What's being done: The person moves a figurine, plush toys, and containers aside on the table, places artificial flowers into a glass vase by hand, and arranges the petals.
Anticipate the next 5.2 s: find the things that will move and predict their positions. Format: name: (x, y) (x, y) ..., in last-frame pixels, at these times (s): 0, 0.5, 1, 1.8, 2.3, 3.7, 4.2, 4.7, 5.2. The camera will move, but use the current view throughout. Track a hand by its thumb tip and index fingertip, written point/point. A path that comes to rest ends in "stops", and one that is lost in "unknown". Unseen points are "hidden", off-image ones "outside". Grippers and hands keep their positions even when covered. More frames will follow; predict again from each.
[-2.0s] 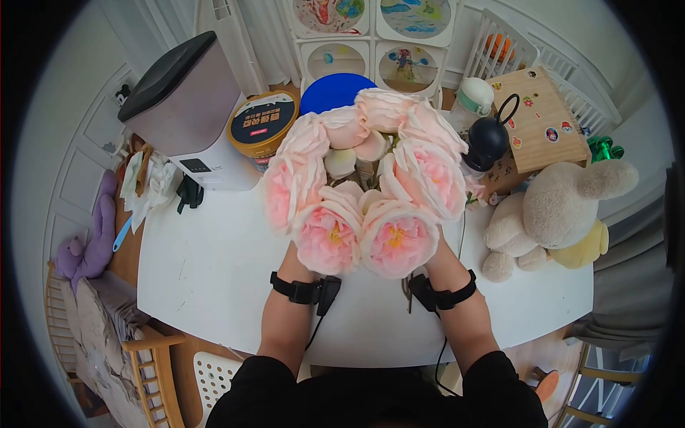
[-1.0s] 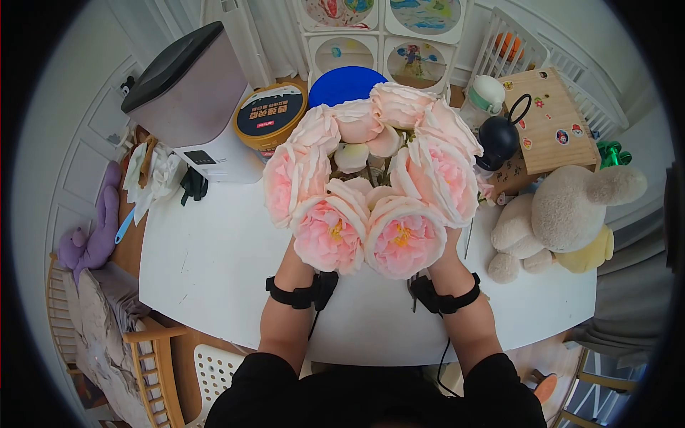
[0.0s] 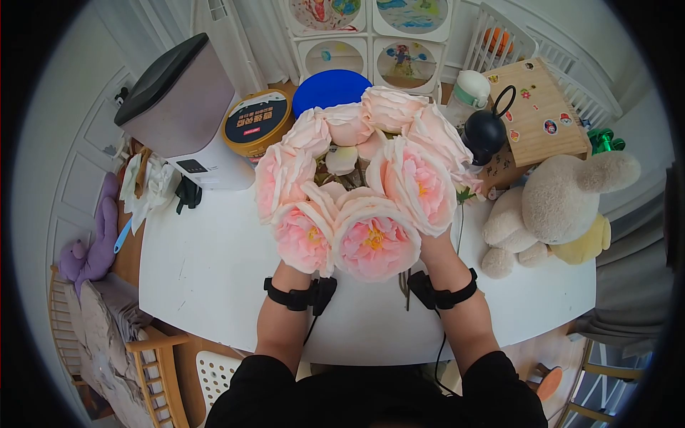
bouquet of pink artificial roses in a glass vase: (362, 182) (365, 183) (358, 180) (359, 181) (364, 177) (360, 169) (374, 190) (387, 195) (397, 195)
left hand: (287, 207)/(315, 194) (299, 205)/(321, 189) (313, 188)/(330, 172) (306, 174)/(323, 163) (317, 196)/(335, 185) (339, 204)/(345, 178) (340, 200)/(338, 166) (243, 195)/(234, 178) (342, 230)/(343, 214)
right hand: (395, 200)/(402, 166) (407, 187)/(402, 165) (402, 205)/(393, 173) (401, 212)/(388, 178) (415, 189)/(405, 176) (413, 207)/(409, 164) (445, 245)/(437, 209) (459, 241)/(468, 215) (444, 233)/(450, 225)

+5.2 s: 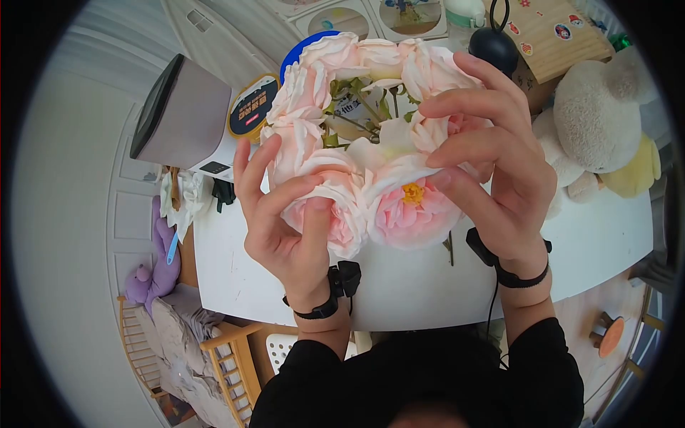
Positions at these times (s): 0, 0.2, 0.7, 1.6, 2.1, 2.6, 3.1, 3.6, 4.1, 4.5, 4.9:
bouquet of pink artificial roses in a glass vase: (371, 141) (369, 142) (368, 142) (380, 141) (362, 151) (370, 150) (362, 155) (370, 151) (371, 152) (378, 152) (382, 154)
left hand: (331, 194)/(320, 177) (329, 195)/(318, 177) (343, 248)/(308, 251) (325, 243)/(301, 245) (322, 226)/(297, 207) (343, 228)/(317, 201) (372, 267)/(341, 238) (356, 232)/(348, 220) (356, 235)/(340, 226) (353, 246)/(334, 235) (344, 244)/(326, 238)
right hand: (443, 173)/(442, 162) (440, 177)/(438, 166) (505, 113)/(503, 84) (434, 179)/(421, 141) (502, 202)/(509, 169) (421, 225)/(418, 213) (470, 189)/(473, 146) (475, 174)/(471, 154) (516, 119)/(518, 103) (447, 175)/(432, 138) (438, 178)/(426, 134)

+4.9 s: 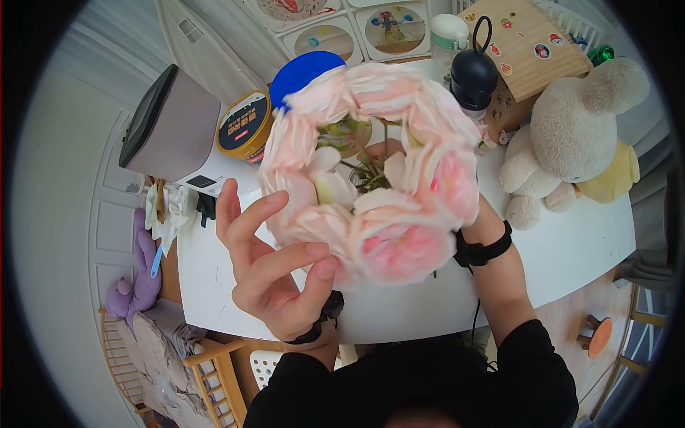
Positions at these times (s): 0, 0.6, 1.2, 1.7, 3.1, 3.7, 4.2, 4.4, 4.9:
bouquet of pink artificial roses in a glass vase: (369, 171) (366, 176) (367, 178) (362, 179) (356, 175) (362, 181) stops
left hand: (336, 255)/(320, 249) (340, 241)/(321, 216) (335, 233)/(321, 227) (228, 268)/(209, 247) (334, 240)/(318, 216) (325, 260)/(301, 231) (349, 251)/(315, 221) (296, 259)/(270, 229) (328, 249)/(306, 244)
right hand: (421, 194)/(409, 152) (508, 167)/(509, 146) (420, 213)/(417, 197) (495, 130)/(498, 110) (394, 210)/(374, 165) (393, 209)/(380, 161) (465, 186)/(460, 157) (504, 167)/(505, 144) (492, 176)/(489, 149)

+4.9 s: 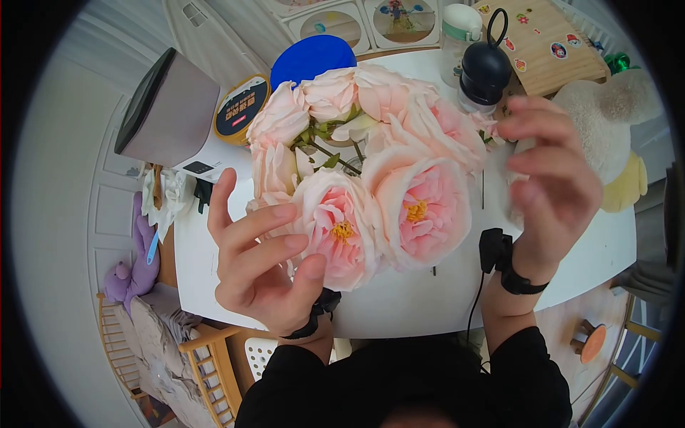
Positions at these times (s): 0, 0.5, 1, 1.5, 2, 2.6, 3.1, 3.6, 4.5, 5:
left hand: (323, 249)/(300, 243) (306, 242)/(289, 244) (288, 253)/(274, 246) (290, 243)/(271, 234) (298, 244)/(274, 227) (308, 250)/(284, 230) (351, 250)/(323, 204) (395, 265)/(330, 183) (341, 255)/(330, 192) (357, 243)/(325, 186)

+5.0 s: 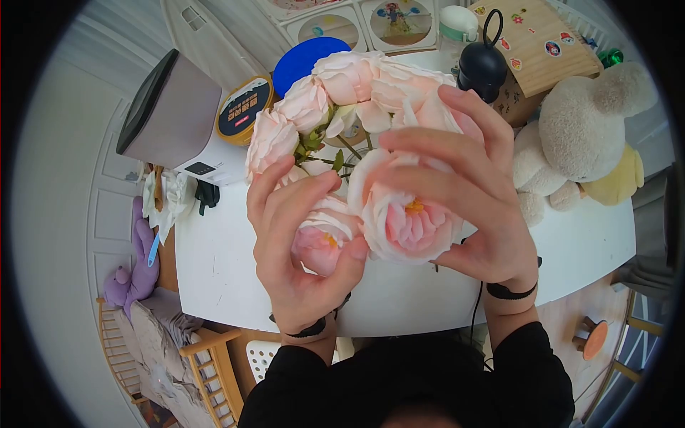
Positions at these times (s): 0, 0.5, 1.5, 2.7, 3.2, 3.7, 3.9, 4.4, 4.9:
bouquet of pink artificial roses in a glass vase: (361, 163) (367, 161) (361, 162) (359, 171) (354, 174) (346, 170) (348, 169) (353, 167) (352, 164)
left hand: (363, 235)/(331, 178) (391, 258)/(365, 209) (309, 268)/(253, 212) (269, 265)/(231, 251) (322, 225)/(327, 205) (316, 223)/(325, 215) (310, 218)/(322, 212) (311, 221)/(326, 218) (357, 234)/(318, 181)
right hand: (408, 243)/(397, 173) (466, 189)/(459, 149) (476, 147)/(474, 125) (435, 177)/(424, 138) (405, 308)/(396, 264) (398, 286)/(393, 233) (396, 272)/(395, 225) (401, 252)/(392, 217) (414, 244)/(409, 205)

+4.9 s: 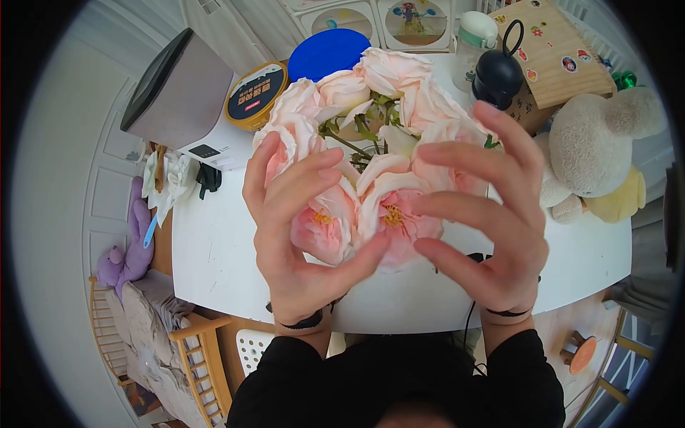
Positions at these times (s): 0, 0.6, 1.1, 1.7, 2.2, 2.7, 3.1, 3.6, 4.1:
left hand: (370, 229)/(339, 171) (324, 215)/(320, 209) (324, 205)/(314, 191) (295, 194)/(291, 170) (297, 220)/(275, 183) (349, 221)/(341, 206) (300, 195)/(274, 160) (318, 199)/(323, 175) (305, 201)/(319, 188)
right hand: (427, 244)/(428, 204) (447, 175)/(439, 131) (402, 188)/(384, 137) (390, 161)/(375, 118) (382, 157)/(369, 117) (524, 168)/(523, 140) (387, 287)/(377, 218) (382, 275)/(370, 223) (393, 257)/(380, 217)

